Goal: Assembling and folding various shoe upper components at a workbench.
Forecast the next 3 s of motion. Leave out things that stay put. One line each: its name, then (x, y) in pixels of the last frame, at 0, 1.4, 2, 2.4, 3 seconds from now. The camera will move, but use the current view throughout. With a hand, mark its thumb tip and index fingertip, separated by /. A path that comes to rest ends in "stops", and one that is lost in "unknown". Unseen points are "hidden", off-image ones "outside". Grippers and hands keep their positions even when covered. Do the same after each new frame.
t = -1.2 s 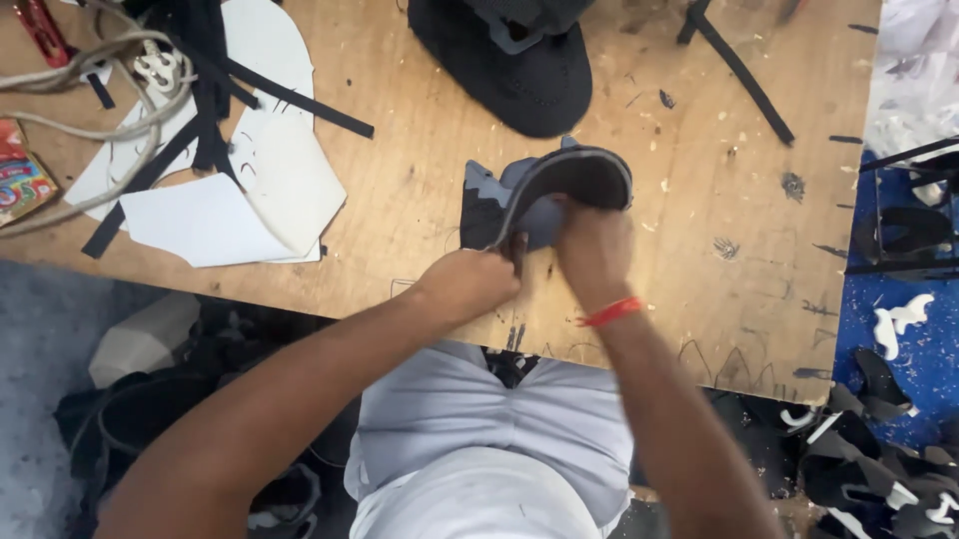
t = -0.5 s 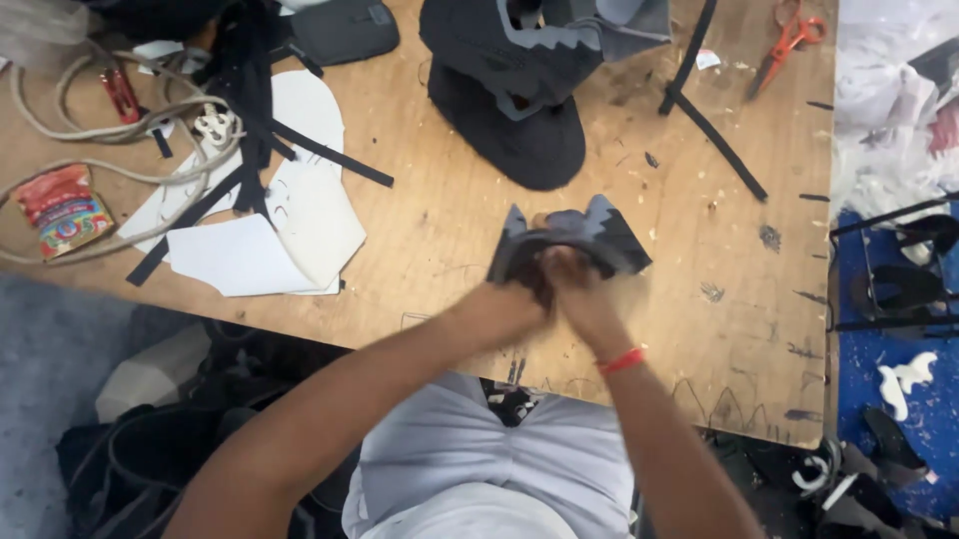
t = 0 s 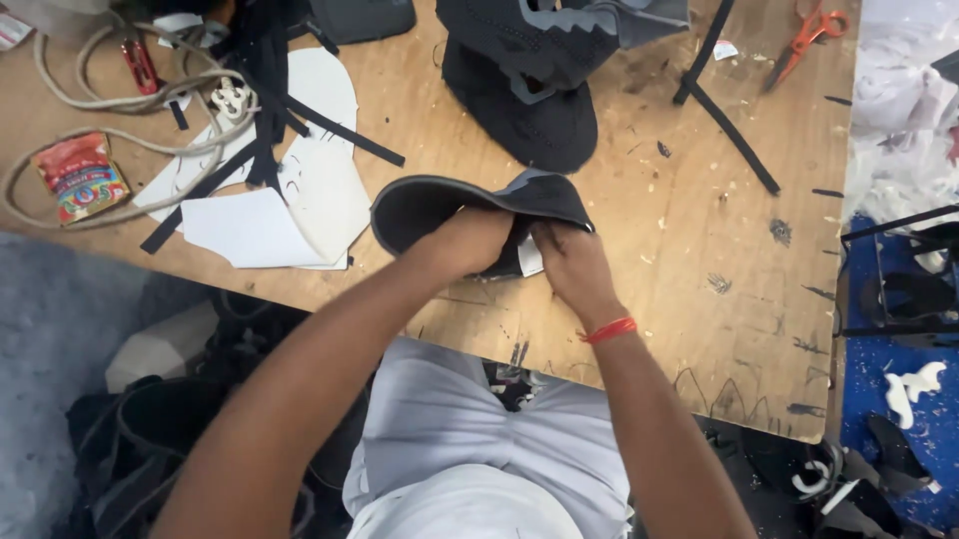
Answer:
black and grey shoe upper: (487, 213) (523, 225) (515, 221) (522, 247) (523, 244)
left hand: (508, 223)/(513, 220) (547, 234)/(553, 218) (541, 237)/(545, 226) (528, 257)/(542, 237) (507, 277)/(523, 238)
right hand: (540, 229)/(541, 225) (558, 269)/(553, 254) (553, 264)/(556, 253) (553, 285)/(555, 267) (509, 331)/(531, 272)

